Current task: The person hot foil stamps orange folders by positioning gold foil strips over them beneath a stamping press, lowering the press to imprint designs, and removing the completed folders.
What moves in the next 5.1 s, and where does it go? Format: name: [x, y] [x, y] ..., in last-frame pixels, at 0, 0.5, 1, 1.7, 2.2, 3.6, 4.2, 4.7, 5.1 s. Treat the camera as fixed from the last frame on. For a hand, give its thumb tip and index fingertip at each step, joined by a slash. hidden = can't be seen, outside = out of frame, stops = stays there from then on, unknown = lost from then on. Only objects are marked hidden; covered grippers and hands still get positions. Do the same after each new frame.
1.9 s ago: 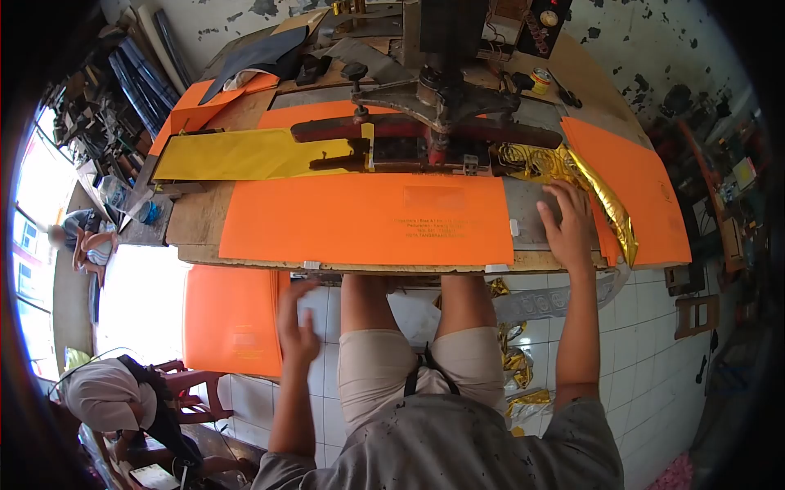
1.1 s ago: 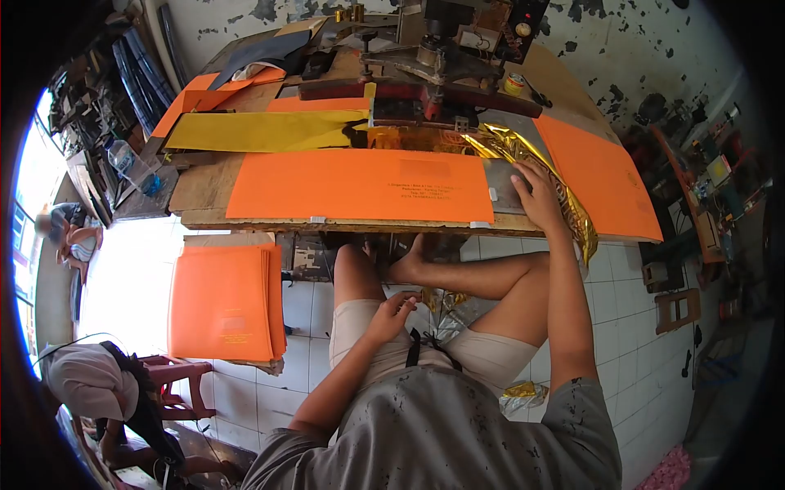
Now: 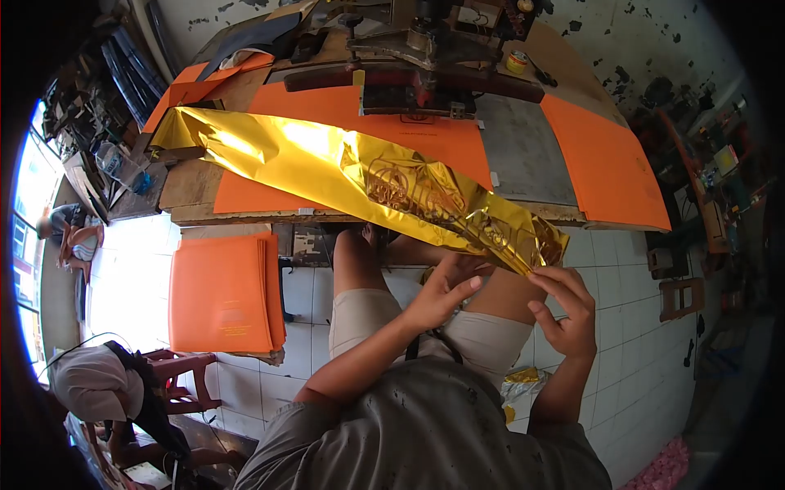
gold foil strip: [380, 181] [372, 175] [313, 287] [258, 329] [219, 158] stops
orange folder: [368, 132] [368, 132] [368, 132] [368, 132] [368, 132] [355, 141] [361, 213] stops
left hand: [479, 281]/[481, 242] [480, 277]/[482, 247] [272, 317]/[305, 281] [212, 309]/[216, 306] [246, 229]/[230, 212] [222, 147]/[208, 128] [200, 284]/[183, 259] [213, 281]/[198, 257] [429, 247]/[429, 201]
right hand: [531, 302]/[535, 277] [521, 302]/[523, 277] [486, 346]/[471, 330] [526, 238]/[546, 216] [513, 203]/[524, 184] [486, 147]/[482, 134] [485, 286]/[481, 259] [477, 264]/[480, 231] [477, 261]/[482, 225]

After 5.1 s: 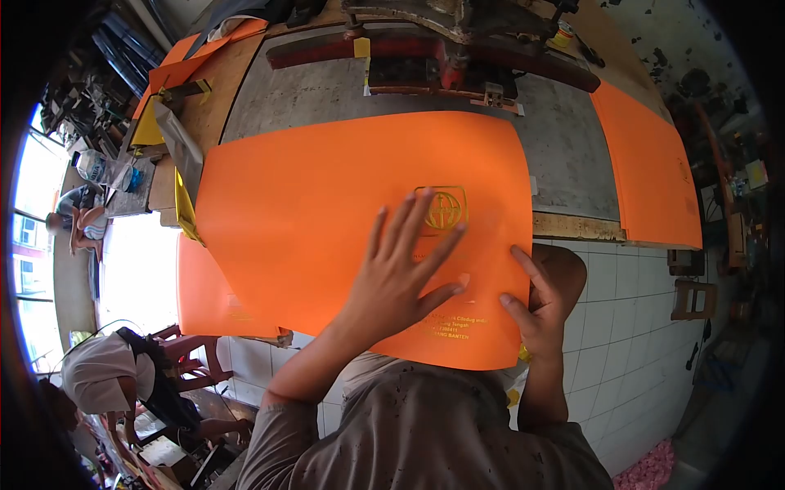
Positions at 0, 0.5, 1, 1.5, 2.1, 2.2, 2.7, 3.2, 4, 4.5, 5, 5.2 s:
orange folder: [365, 233] [368, 234] [369, 239] [370, 239] [368, 237] [367, 238] [367, 239] [367, 238] [375, 256] [374, 276] [377, 278] [372, 261]
left hand: [446, 281]/[450, 226] [442, 267]/[446, 212] [429, 254]/[427, 206] [431, 257]/[427, 212] [441, 277]/[440, 215] [440, 283]/[442, 218] [444, 279]/[437, 202] [424, 293]/[427, 245] [230, 288]/[224, 275] [209, 301]/[190, 283] [208, 301]/[188, 283] [202, 285]/[178, 265]
right hand: [501, 297]/[513, 251] [503, 296]/[514, 250] [503, 296]/[515, 250] [502, 296]/[513, 252] [502, 294]/[513, 251] [502, 294]/[513, 251] [501, 296]/[513, 250] [501, 296]/[511, 252] [518, 307]/[529, 254] [521, 326]/[530, 271] [524, 324]/[534, 269] [521, 302]/[533, 249]

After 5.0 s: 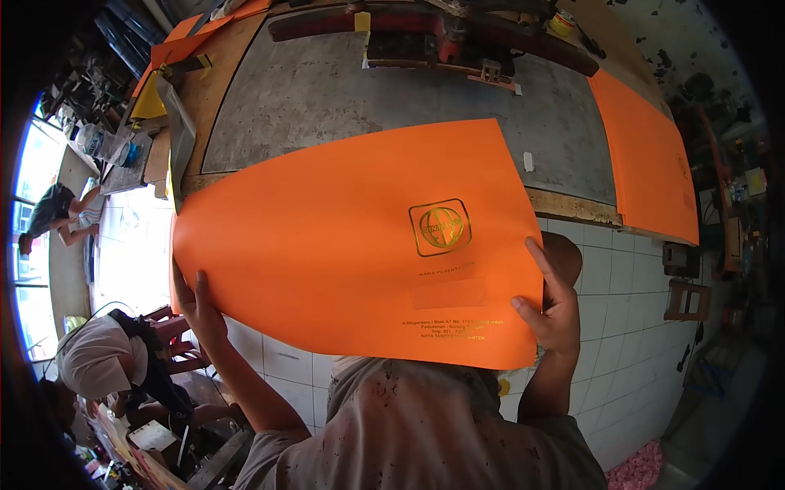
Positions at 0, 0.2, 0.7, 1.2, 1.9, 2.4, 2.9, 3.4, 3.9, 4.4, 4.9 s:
orange folder: [368, 247] [364, 230] [353, 201] [350, 184] [353, 168] [351, 169] [353, 170] [356, 181] [369, 211] [617, 205] [647, 161]
left hand: [198, 271]/[179, 253] [193, 253]/[170, 234] [194, 216]/[185, 196] [197, 209]/[188, 191] [197, 210]/[188, 192] [199, 211]/[188, 192] [198, 211]/[187, 192] [194, 215]/[188, 198] [175, 239]/[168, 215] [519, 278]/[521, 212] [495, 310]/[489, 306]
right hand: [518, 300]/[529, 243] [515, 277]/[527, 222] [458, 206]/[465, 168] [452, 176]/[457, 140] [456, 186]/[448, 154] [456, 184]/[446, 141] [455, 192]/[460, 144] [499, 242]/[520, 227] [522, 255]/[531, 218] [737, 203]/[736, 175] [651, 186]/[661, 171]

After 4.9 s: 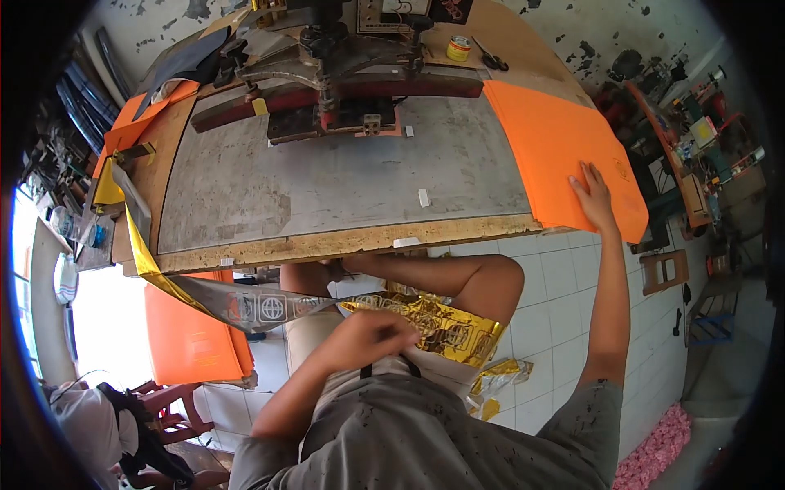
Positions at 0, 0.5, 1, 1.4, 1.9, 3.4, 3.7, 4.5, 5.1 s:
orange folder: [194, 333] [194, 333] [179, 330] [173, 331] [170, 330] [278, 428] [274, 435] [275, 257] [260, 172]
left hand: [412, 338]/[409, 336] [231, 344]/[221, 338] [224, 327]/[215, 325] [212, 328]/[213, 334] [181, 344]/[189, 343] [152, 397]/[149, 382] [145, 399]/[141, 384] [154, 223]/[148, 207] [229, 263]/[215, 234]
right hand: [573, 179]/[582, 162] [563, 170]/[567, 147] [476, 257]/[496, 216] [461, 264]/[485, 230] [412, 290]/[427, 259] [475, 396]/[474, 377] [475, 380]/[469, 367] [426, 177]/[428, 168] [407, 241]/[404, 211]

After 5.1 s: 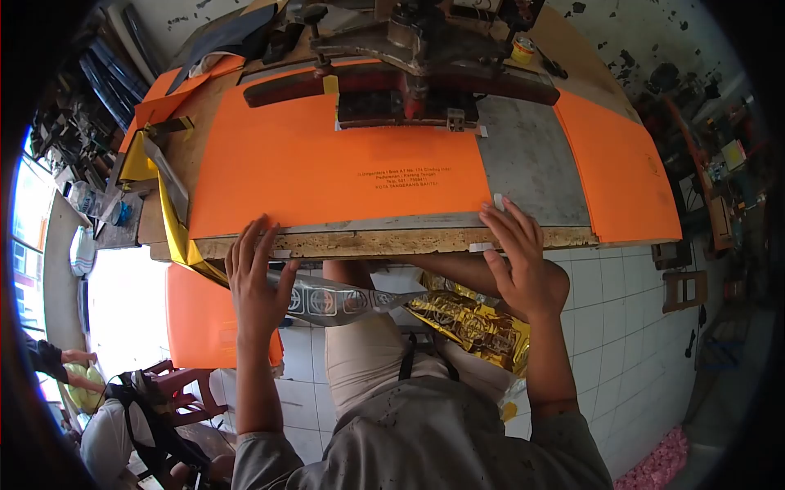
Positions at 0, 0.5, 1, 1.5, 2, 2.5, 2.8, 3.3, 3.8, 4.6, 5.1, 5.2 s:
orange folder: [343, 159] [357, 173] [364, 173] [364, 172] [358, 164] [353, 160] [356, 156] [354, 156] [340, 190] stops
left hand: [286, 257]/[272, 223] [277, 264]/[269, 238] [282, 260]/[275, 237] [277, 258]/[271, 239] [278, 254]/[271, 228] [275, 255]/[268, 233] [277, 253]/[269, 232] [251, 265]/[242, 247] [245, 319]/[235, 314] [422, 345]/[424, 341] stops
right hand: [489, 248]/[486, 216] [493, 270]/[494, 231] [500, 260]/[501, 221] [499, 260]/[503, 228] [499, 248]/[496, 222] [492, 249]/[493, 227] [491, 251]/[493, 229] [497, 248]/[501, 232] [430, 303]/[423, 296] [439, 350]/[436, 342] [450, 349]/[441, 342] [446, 351]/[440, 339]

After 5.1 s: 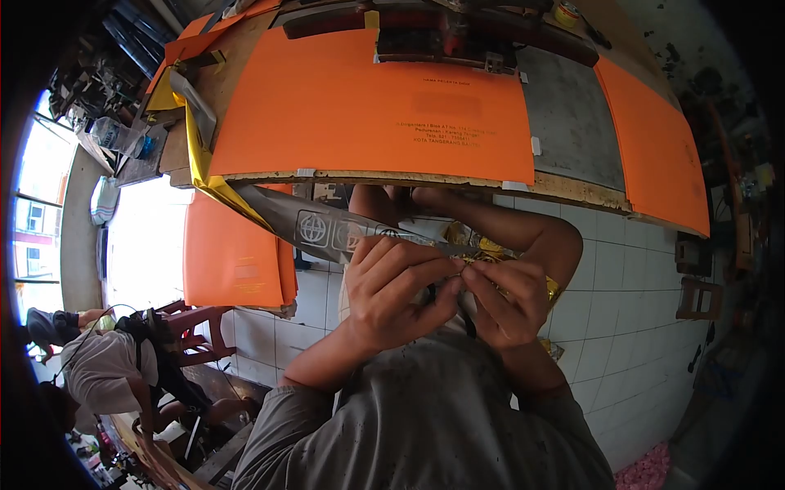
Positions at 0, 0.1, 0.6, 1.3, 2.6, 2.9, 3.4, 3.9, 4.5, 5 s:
gold foil strip: [331, 233] [331, 233] [331, 233] [331, 233] [331, 233] [356, 237] [325, 283] [369, 187] [405, 125] [437, 96]
left hand: [448, 272]/[450, 265] [449, 271]/[450, 262] [443, 255]/[444, 242] [438, 246]/[437, 240] [399, 256]/[390, 245] [264, 232]/[258, 240] [212, 252]/[177, 234] [282, 184]/[257, 138] [239, 100]/[229, 76] [260, 84]/[261, 63]
right hand: [473, 285]/[466, 269] [469, 285]/[465, 266] [494, 274]/[456, 243] [451, 297]/[455, 238] [430, 295]/[424, 249] [454, 273]/[446, 241] [486, 316]/[488, 307] [589, 299]/[596, 297] [641, 209]/[644, 224] [641, 146]/[655, 157]

